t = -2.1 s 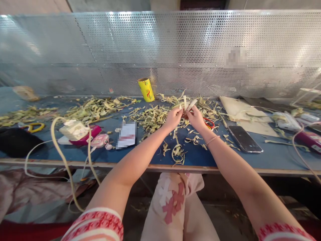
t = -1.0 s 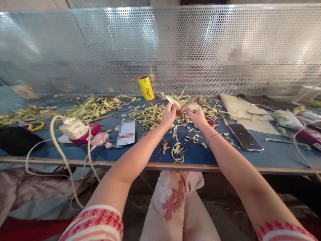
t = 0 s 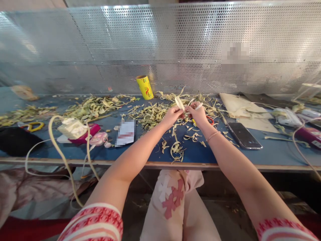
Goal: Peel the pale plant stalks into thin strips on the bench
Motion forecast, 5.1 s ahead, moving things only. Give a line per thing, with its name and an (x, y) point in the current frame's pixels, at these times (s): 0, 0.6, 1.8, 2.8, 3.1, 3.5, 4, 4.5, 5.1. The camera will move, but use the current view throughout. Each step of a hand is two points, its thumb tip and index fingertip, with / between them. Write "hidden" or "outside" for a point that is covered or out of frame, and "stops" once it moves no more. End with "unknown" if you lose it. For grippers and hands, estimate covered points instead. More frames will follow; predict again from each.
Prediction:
pale plant strips: (184, 108) (182, 109) (180, 109) (179, 110) (178, 111) (180, 109) (181, 106) (184, 107) (184, 110)
right hand: (184, 104)/(190, 106) (180, 112)/(177, 112) (181, 113)/(181, 110) (182, 115)/(175, 106) (179, 114)/(176, 115) (186, 115)/(180, 112) (179, 117)/(177, 118) (184, 105)/(189, 108) (184, 108)/(184, 108)

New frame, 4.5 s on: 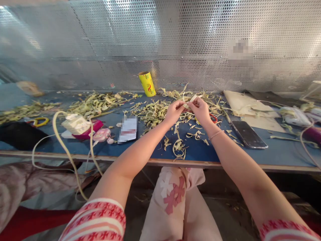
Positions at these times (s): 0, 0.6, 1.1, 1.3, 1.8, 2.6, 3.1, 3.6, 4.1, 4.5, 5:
left hand: (188, 105)/(187, 105) (192, 109)/(190, 110) (191, 110)/(188, 110) (191, 107)/(188, 109) (185, 106)/(184, 106) (190, 112)/(188, 112) (189, 109)/(187, 110) (191, 105)/(189, 108) (186, 103)/(185, 106) (188, 104)/(186, 106) (190, 109)/(187, 110)
right hand: (187, 102)/(192, 106) (187, 105)/(187, 105) (187, 106)/(186, 105) (188, 105)/(188, 104) (194, 102)/(189, 95) (187, 106)/(185, 103) (186, 105)/(182, 104) (188, 105)/(186, 104) (189, 105)/(189, 105) (190, 104)/(187, 105) (195, 101)/(194, 96)

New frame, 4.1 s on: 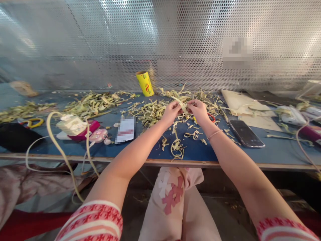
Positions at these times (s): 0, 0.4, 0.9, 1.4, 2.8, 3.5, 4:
left hand: (184, 103)/(183, 105) (186, 104)/(184, 106) (188, 108)/(185, 110) (188, 107)/(185, 108) (186, 105)/(184, 107) (187, 108)/(185, 109) (186, 105)/(182, 107)
right hand: (187, 105)/(187, 104) (188, 104)/(185, 105) (193, 100)/(192, 96) (186, 101)/(184, 104) (188, 99)/(193, 106) (187, 105)/(195, 111) (187, 105)/(195, 112)

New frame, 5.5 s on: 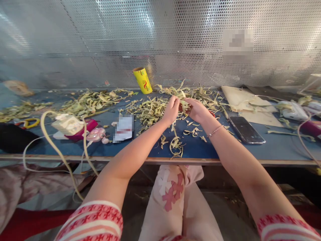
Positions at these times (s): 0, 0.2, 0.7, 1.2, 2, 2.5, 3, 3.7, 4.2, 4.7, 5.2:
pale plant strips: (183, 104) (187, 103) (189, 105) (187, 102) (182, 101) (181, 101) (186, 101) (188, 99) (187, 99) (188, 100) (184, 100)
right hand: (183, 97)/(185, 100) (186, 95)/(187, 98) (187, 96)/(188, 98) (188, 92)/(190, 97) (181, 98)/(186, 102) (180, 99)/(184, 99) (191, 91)/(193, 92) (193, 92)/(192, 92) stops

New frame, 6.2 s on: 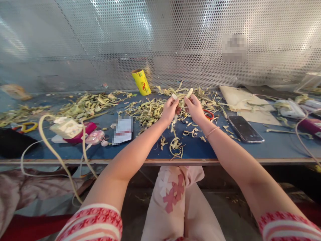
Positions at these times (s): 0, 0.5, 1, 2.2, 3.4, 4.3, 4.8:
pale plant strips: (182, 100) (181, 100) (178, 100) (179, 100) (184, 102) (188, 107) (185, 106)
left hand: (180, 96)/(179, 102) (177, 95)/(176, 97) (170, 95)/(171, 97) (174, 94)/(175, 96) (186, 103)/(185, 105) (191, 108)/(187, 109) (183, 102)/(186, 105)
right hand: (182, 96)/(185, 101) (181, 98)/(183, 101) (180, 97)/(184, 102) (183, 96)/(187, 102) (182, 101)/(185, 105) (185, 102)/(189, 106) (186, 102)/(189, 105)

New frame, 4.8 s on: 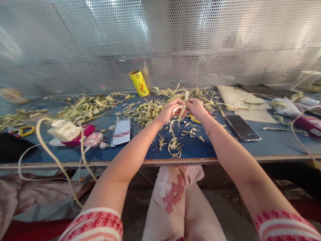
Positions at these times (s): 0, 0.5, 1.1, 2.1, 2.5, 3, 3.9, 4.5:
pale plant strips: (183, 106) (183, 104) (179, 101) (178, 100) (178, 102) stops
left hand: (181, 103)/(184, 105) (182, 102)/(180, 105) (177, 101)/(175, 102) (177, 98)/(174, 101) (179, 102)/(175, 103) (179, 105)/(176, 103) stops
right hand: (183, 102)/(186, 106) (183, 98)/(187, 101) (182, 102)/(183, 104) (181, 103)/(182, 104) (182, 107)/(181, 107) (179, 108)/(182, 107) (185, 103)/(183, 102) (181, 104)/(178, 102)

